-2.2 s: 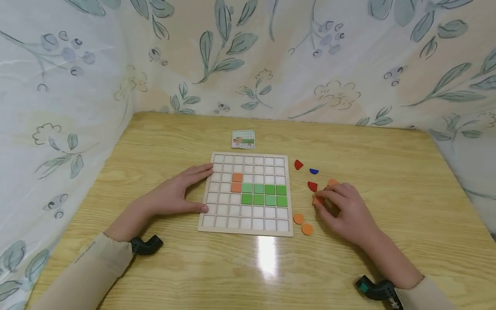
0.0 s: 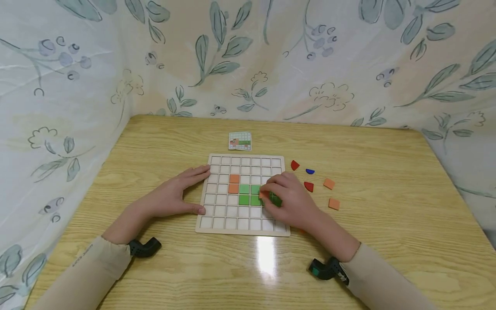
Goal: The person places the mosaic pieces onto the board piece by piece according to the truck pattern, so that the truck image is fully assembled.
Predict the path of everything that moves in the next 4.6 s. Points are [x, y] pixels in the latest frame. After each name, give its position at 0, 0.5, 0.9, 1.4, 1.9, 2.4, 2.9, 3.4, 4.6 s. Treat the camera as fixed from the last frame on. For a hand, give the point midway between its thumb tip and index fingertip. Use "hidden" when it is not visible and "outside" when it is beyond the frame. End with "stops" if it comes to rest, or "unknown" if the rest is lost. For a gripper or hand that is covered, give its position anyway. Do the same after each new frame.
orange square tile: [263, 195] [249, 197] [237, 199] stops
right hand: [263, 197] [247, 199] [236, 201] [230, 202] [232, 203] [251, 194] [280, 186] [304, 184] [304, 188]

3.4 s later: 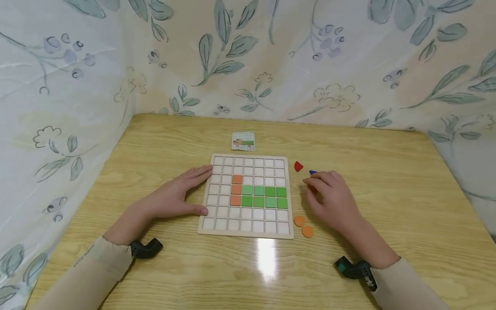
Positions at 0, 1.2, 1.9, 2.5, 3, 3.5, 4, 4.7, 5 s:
red quarter-circle tile: hidden [310, 188] [305, 187] [301, 185] [283, 181] [258, 180] [246, 181] [230, 181] [227, 180]
right hand: [307, 186] [308, 190] [307, 189] [303, 187] [285, 182] [259, 182] [245, 183] [229, 183] [226, 181]

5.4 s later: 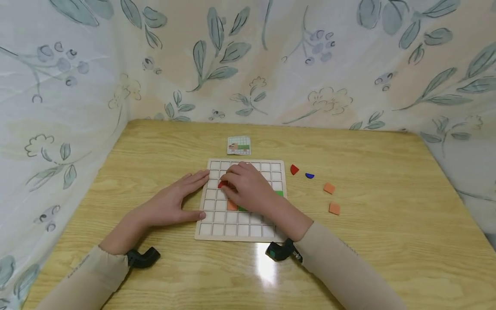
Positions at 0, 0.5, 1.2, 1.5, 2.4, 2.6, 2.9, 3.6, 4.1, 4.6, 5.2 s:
right hand: [222, 186] [223, 186] [224, 187] [227, 184] [244, 183] [255, 182] [274, 176] [295, 169] stops

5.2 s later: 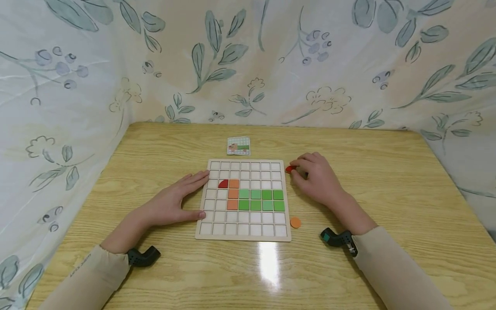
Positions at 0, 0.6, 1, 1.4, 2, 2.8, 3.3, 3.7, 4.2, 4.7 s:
red quarter-circle tile: [290, 169] [279, 173] [261, 183] [247, 187] [223, 192] [212, 195] stops
right hand: [294, 170] [281, 174] [262, 184] [248, 189] [225, 192] [213, 195] [213, 196] [214, 196] [225, 192] [241, 186]

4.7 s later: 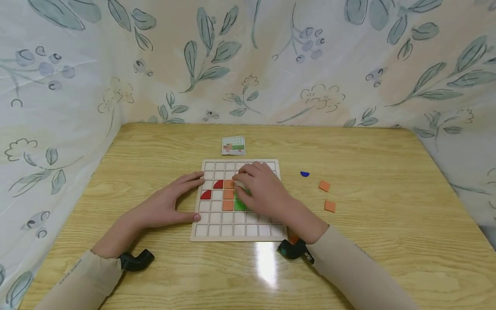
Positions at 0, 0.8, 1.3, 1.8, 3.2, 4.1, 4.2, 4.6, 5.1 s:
blue semicircle tile: [305, 174] hidden hidden [303, 174] [290, 176] [250, 186] [244, 186] [228, 190] [216, 197]
orange round tile: [294, 238] [313, 235] stops
right hand: [235, 185] [279, 179] [296, 175] [301, 175] [291, 178] [251, 189] [246, 189] [227, 193] [214, 198]

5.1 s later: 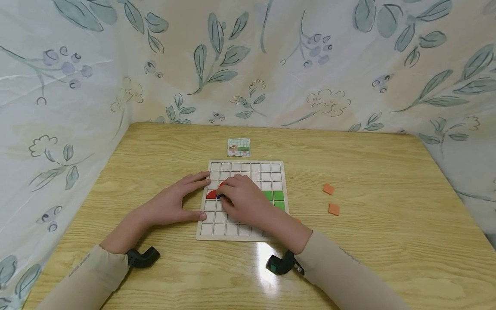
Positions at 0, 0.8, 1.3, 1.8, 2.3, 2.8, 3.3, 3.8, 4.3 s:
right hand: [220, 198] [221, 198] [229, 200] [255, 197] [280, 193] [303, 191] [322, 186] [328, 189] [327, 189]

